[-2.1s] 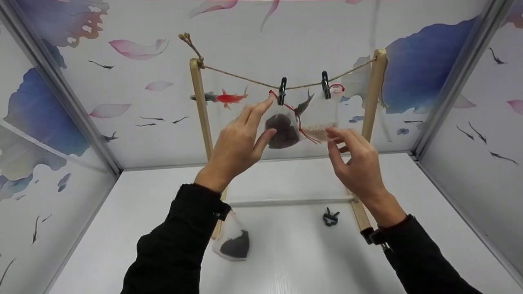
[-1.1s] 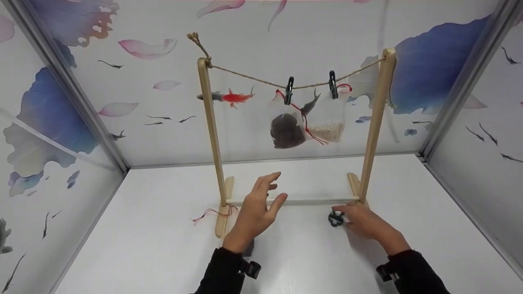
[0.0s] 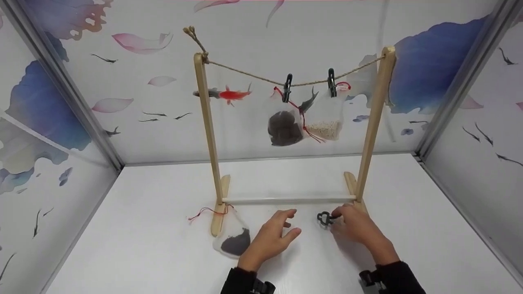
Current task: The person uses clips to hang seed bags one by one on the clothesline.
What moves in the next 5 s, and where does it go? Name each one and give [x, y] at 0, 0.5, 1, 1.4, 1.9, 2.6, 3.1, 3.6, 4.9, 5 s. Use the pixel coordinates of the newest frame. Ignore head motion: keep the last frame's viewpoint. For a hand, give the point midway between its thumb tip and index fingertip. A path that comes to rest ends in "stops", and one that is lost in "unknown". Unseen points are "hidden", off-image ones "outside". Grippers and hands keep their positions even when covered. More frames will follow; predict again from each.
dark green plastic clip: [326, 218] [308, 214] [301, 218] [298, 220] [297, 220] [298, 217] [300, 216] [300, 210] [309, 203] [309, 203]
left hand: [301, 219] [299, 212] [301, 217] [302, 221] [302, 220] [301, 217] [304, 218] [301, 213] [229, 210] [227, 211]
right hand: [335, 221] [318, 217] [312, 220] [310, 221] [307, 219] [308, 221] [311, 218] [307, 208] [316, 202] [315, 202]

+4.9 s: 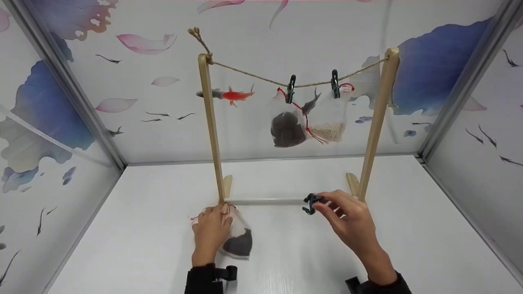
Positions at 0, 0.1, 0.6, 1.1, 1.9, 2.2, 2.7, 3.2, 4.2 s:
mesh bag of dark seeds with red drawstring: [238, 237] [238, 237] [238, 237] [238, 237] [242, 238] [243, 239] [245, 240] [249, 241] [255, 243]
left hand: [231, 210] [229, 211] [224, 215] [223, 224] [229, 232] [231, 230] [231, 230] [237, 232] [248, 234]

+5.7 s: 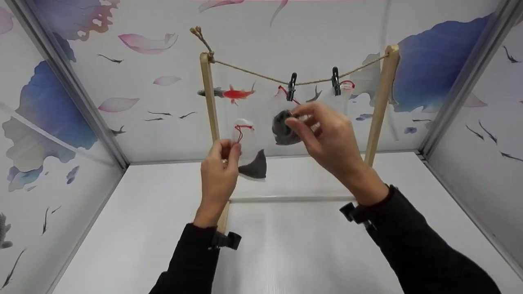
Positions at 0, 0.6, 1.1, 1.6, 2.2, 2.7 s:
dark green plastic clip: [285, 121] [269, 74] [268, 78] [260, 80] [254, 78] [253, 79]
mesh bag of dark seeds with red drawstring: [250, 155] [247, 124] [249, 114] [252, 117] [249, 120] [251, 122]
left hand: [244, 148] [242, 114] [243, 104] [248, 108] [245, 111] [245, 115]
right hand: [294, 122] [274, 69] [275, 69] [266, 72] [258, 73] [258, 73]

